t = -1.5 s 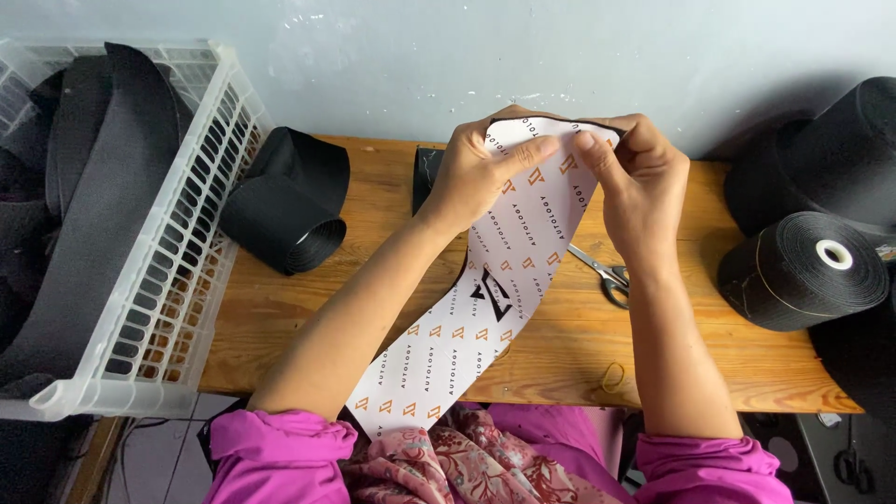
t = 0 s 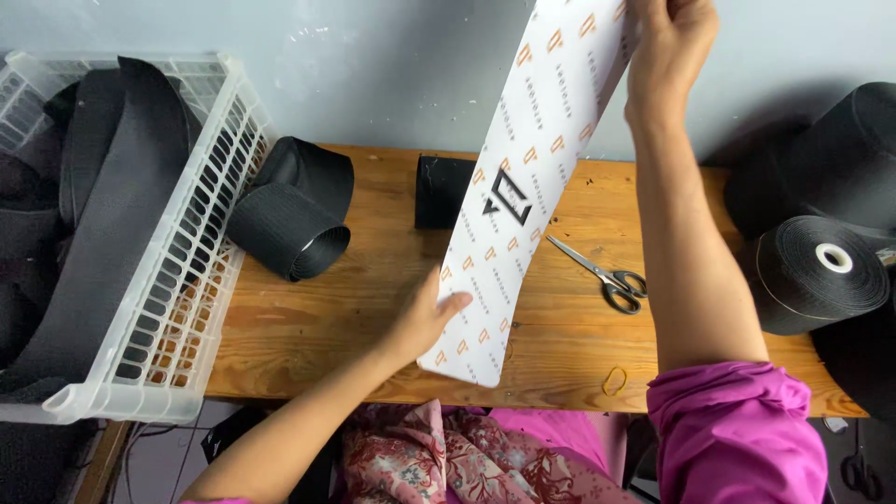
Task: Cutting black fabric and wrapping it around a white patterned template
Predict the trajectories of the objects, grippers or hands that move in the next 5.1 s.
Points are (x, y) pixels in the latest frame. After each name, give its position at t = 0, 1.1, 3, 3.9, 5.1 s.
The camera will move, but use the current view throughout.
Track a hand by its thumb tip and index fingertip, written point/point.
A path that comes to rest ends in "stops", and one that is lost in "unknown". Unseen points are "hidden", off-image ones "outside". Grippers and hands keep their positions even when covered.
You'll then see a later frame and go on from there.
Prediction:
white patterned strip with black fabric backing: (515, 189) (488, 280) (479, 251) (485, 260) (486, 261)
left hand: (472, 297)/(467, 268) (513, 134)/(502, 114) (422, 207)/(443, 186) (496, 212)/(480, 221) (492, 216)/(481, 220)
right hand: outside/(659, 17) (514, 130)/(517, 128) (494, 193)/(496, 192) (502, 203)/(506, 205) (514, 214)/(520, 219)

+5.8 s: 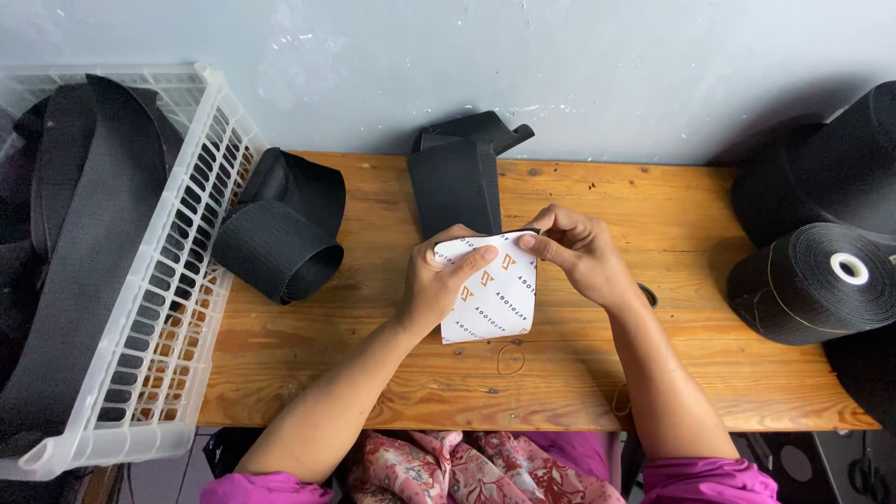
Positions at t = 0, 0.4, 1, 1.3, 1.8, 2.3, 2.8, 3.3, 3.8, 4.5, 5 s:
left hand: (493, 249)/(487, 251) (496, 253)/(492, 254) (490, 248)/(483, 253) (490, 247)/(481, 251) (495, 249)/(488, 244) (496, 261)/(495, 230) (482, 246)/(491, 246) (502, 254)/(495, 256) stops
right hand: (517, 242)/(523, 242) (520, 246)/(525, 244) (514, 238)/(515, 237) (516, 247)/(508, 253) (520, 246)/(513, 250) (533, 238)/(525, 246) (527, 246)/(520, 256) (529, 245)/(521, 256) (530, 248)/(524, 262) (540, 245)/(537, 264) (538, 243)/(535, 262)

